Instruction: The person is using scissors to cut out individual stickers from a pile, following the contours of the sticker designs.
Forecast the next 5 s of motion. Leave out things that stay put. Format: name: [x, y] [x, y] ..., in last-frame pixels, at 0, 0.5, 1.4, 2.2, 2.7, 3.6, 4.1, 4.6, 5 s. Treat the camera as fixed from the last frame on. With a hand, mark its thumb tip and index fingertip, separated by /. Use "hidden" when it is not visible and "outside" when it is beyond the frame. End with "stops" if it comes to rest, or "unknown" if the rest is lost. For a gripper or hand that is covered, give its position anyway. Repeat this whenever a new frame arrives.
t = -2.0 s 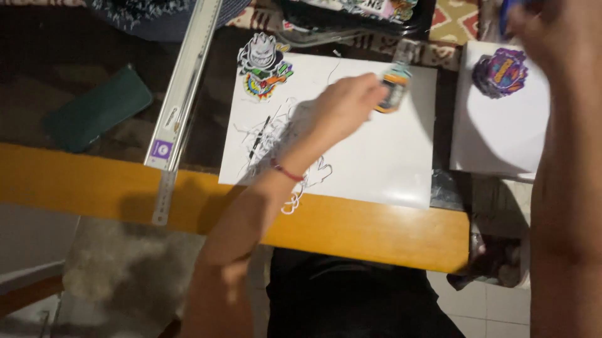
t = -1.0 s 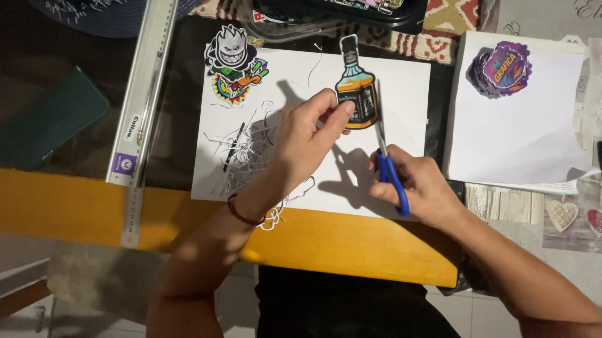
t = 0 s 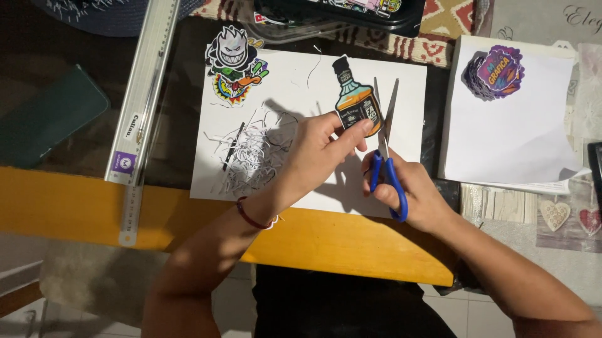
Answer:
whiskey bottle sticker: [357, 101] [353, 97] [357, 95] [364, 107] [366, 111] [356, 124] [363, 135] [373, 143] [381, 147]
blue-handled scissors: [384, 151] [382, 151] [381, 154] [384, 153] [386, 154] [382, 157] [385, 159] [390, 162] [393, 159]
left hand: [367, 126]/[361, 148] [362, 121]/[356, 137] [361, 121]/[357, 140] [370, 130]/[360, 159] [373, 135]/[360, 164] [356, 112]/[342, 137] [362, 119]/[344, 144] [369, 130]/[352, 153] [370, 133]/[355, 155]
right hand: [372, 189]/[364, 174] [372, 189]/[372, 179] [372, 196]/[371, 186] [369, 192]/[367, 180] [371, 191]/[370, 178] [367, 198]/[369, 184] [370, 199]/[372, 184] [377, 199]/[372, 186] [376, 198]/[368, 192]

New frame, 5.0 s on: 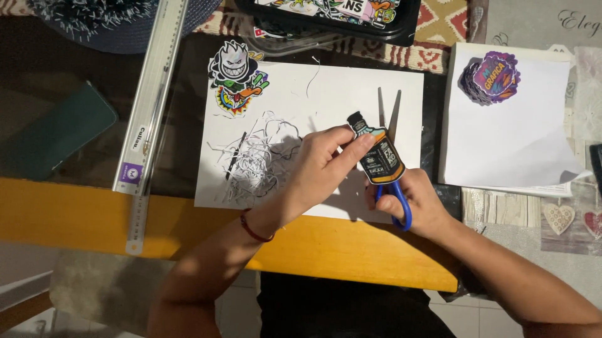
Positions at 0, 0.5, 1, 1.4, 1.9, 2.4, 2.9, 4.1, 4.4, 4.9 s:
whiskey bottle sticker: [378, 153] [368, 144] [352, 135] [352, 141] [358, 146] [359, 147] [352, 139] [358, 144] [360, 149] [373, 157]
blue-handled scissors: [390, 165] [384, 162] [380, 161] [380, 164] [378, 165] [380, 165] [378, 164] [379, 167] [379, 166] [388, 166]
left hand: [367, 140]/[354, 162] [365, 130]/[347, 154] [349, 120]/[343, 140] [353, 129]/[336, 143] [360, 136]/[339, 149] [362, 136]/[341, 150] [360, 132]/[358, 138] [361, 130]/[362, 140] [364, 134]/[366, 142] [373, 144]/[374, 152]
right hand: [375, 204]/[368, 198] [374, 202]/[372, 192] [369, 199]/[366, 191] [366, 207]/[365, 188] [365, 209]/[368, 192] [366, 207]/[367, 193] [366, 207]/[368, 191] [367, 214]/[361, 191] [368, 212]/[359, 188] [371, 210]/[365, 189]

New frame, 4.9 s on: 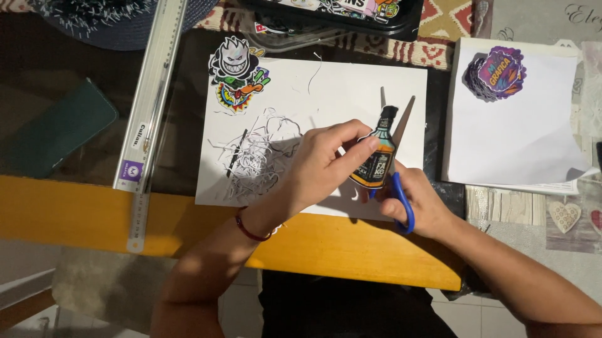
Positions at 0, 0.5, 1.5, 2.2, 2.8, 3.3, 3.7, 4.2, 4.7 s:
whiskey bottle sticker: [375, 155] [373, 154] [356, 152] [373, 165] [382, 164] [375, 164] [369, 165] [369, 168] [381, 171]
left hand: [375, 141]/[376, 149] [374, 139]/[374, 149] [362, 131]/[365, 137] [368, 139]/[371, 147] [372, 139]/[374, 149] [367, 138]/[370, 147] [362, 131]/[361, 143] [364, 132]/[365, 146] [372, 133]/[370, 144]
right hand: [373, 209]/[367, 187] [377, 210]/[374, 189] [372, 208]/[376, 194] [382, 215]/[378, 192] [388, 212]/[369, 196] [386, 209]/[380, 192] [375, 203]/[372, 190] [383, 206]/[372, 186] [368, 203]/[360, 194]

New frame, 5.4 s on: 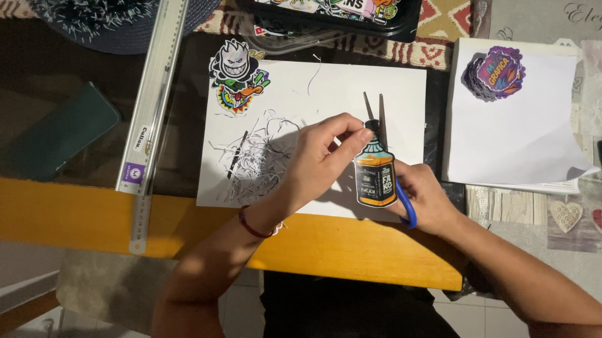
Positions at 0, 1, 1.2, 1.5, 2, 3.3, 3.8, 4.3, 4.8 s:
whiskey bottle sticker: [375, 170] [404, 177] [405, 175] [397, 177] [399, 177] [387, 178] [367, 173] [347, 158] [342, 155]
left hand: [367, 132]/[366, 146] [373, 138]/[373, 152] [372, 139]/[371, 151] [369, 138]/[370, 152] [369, 138]/[370, 152] [370, 137]/[374, 143] [370, 138]/[373, 138] [361, 130]/[365, 133] [361, 131]/[363, 134]
right hand: [376, 199]/[374, 182] [370, 194]/[374, 192] [371, 196]/[376, 193] [372, 197]/[381, 198] [372, 193]/[380, 198] [384, 200]/[380, 190] [375, 194]/[375, 192] [369, 193]/[370, 189] [373, 193]/[375, 186]

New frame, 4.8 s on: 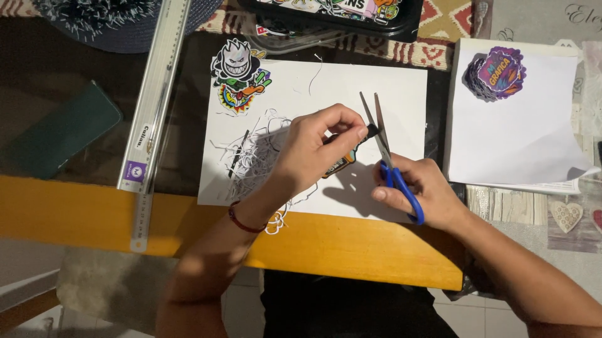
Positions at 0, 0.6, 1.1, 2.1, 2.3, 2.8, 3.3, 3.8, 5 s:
whiskey bottle sticker: [342, 154] [337, 145] [359, 124] [341, 135] [338, 131] [338, 101] [349, 91] [371, 84] [368, 91]
blue-handled scissors: [386, 159] [386, 157] [410, 144] [393, 154] [392, 153] [387, 157] [383, 162] stops
left hand: [361, 130]/[363, 133] [359, 129]/[360, 128] [367, 216]/[393, 130] [372, 136]/[375, 150] [371, 134]/[372, 146] [364, 125]/[365, 143] [364, 129]/[361, 134] [363, 126]/[363, 130] [370, 134]/[370, 139]
right hand: [374, 192]/[375, 186] [374, 191]/[381, 189] [388, 172]/[385, 177] [374, 187]/[373, 179] [374, 189]/[374, 181] [371, 191]/[373, 186] [368, 197]/[369, 188] [368, 200]/[369, 190] [374, 201]/[368, 189]

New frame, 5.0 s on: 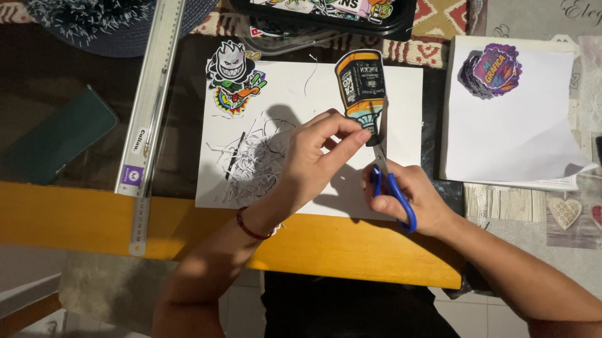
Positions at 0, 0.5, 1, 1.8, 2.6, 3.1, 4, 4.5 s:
whiskey bottle sticker: [362, 91] [360, 89] [361, 84] [391, 97] [371, 97] [364, 100] [364, 94] [361, 107]
left hand: [364, 134]/[364, 139] [362, 132]/[362, 136] [356, 126]/[357, 132] [357, 130]/[356, 138] [368, 140]/[368, 143] [369, 141]/[368, 143] [364, 137]/[363, 141] [356, 130]/[347, 140]

